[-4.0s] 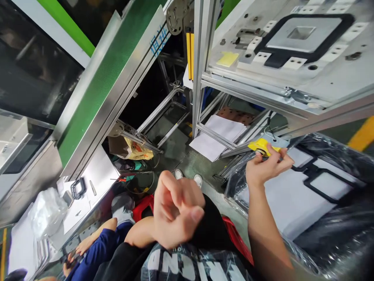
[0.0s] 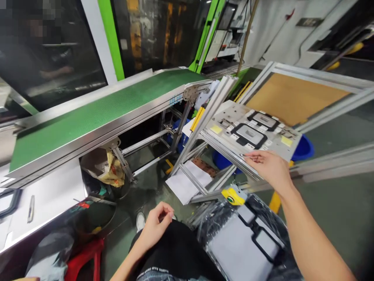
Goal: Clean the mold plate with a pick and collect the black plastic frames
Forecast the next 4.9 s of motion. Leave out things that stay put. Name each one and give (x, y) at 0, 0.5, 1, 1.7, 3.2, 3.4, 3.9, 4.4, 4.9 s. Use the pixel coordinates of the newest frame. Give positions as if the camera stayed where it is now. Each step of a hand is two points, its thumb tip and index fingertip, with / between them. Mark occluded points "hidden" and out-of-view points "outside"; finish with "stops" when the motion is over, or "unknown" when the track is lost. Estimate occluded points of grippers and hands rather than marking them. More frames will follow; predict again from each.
small metal pick: (249, 157) (244, 152) (239, 150) stops
right hand: (246, 158)/(246, 157) (240, 156)/(239, 147) (236, 155)/(236, 147) (238, 155)/(238, 148) (242, 154)/(242, 148) (241, 154)/(244, 148) (240, 154)/(244, 148) (238, 154)/(242, 149) (239, 155)/(241, 151)

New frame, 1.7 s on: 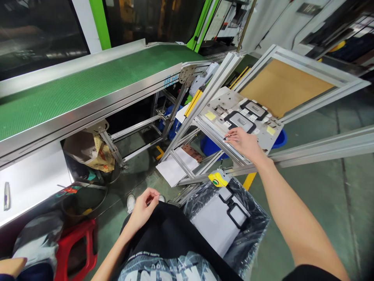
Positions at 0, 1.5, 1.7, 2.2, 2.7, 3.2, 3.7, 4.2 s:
right hand: (228, 141)/(229, 134) (232, 140)/(233, 134) (232, 140)/(235, 134) (231, 140)/(235, 134) (228, 139)/(233, 135) (229, 141)/(232, 137) (230, 137)/(234, 135) (231, 133)/(235, 130)

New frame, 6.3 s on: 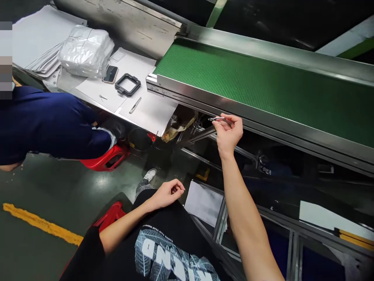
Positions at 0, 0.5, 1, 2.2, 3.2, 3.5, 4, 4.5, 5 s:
small metal pick: (219, 119) (290, 233) outside outside (209, 159) (196, 119) (196, 125) (232, 179) outside
left hand: (184, 192)/(184, 192) (208, 218)/(202, 215) (221, 245)/(212, 239) (222, 248)/(213, 241) (185, 201)/(183, 200) (160, 184)/(159, 187) (167, 175)/(166, 177) (182, 187)/(176, 186) (212, 231)/(202, 220)
right hand: (215, 122)/(226, 118) (284, 232)/(300, 235) outside outside (206, 159)/(213, 161) (195, 116)/(197, 117) (195, 125)/(201, 124) (238, 180)/(235, 182) outside

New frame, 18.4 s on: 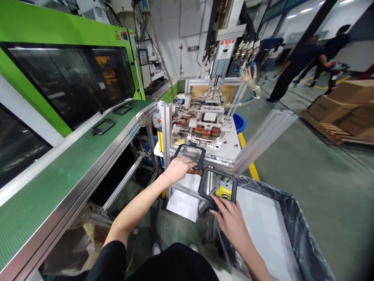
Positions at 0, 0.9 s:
black plastic frame: (218, 187) (218, 176)
right hand: (213, 209)/(210, 197) (213, 196)/(211, 184)

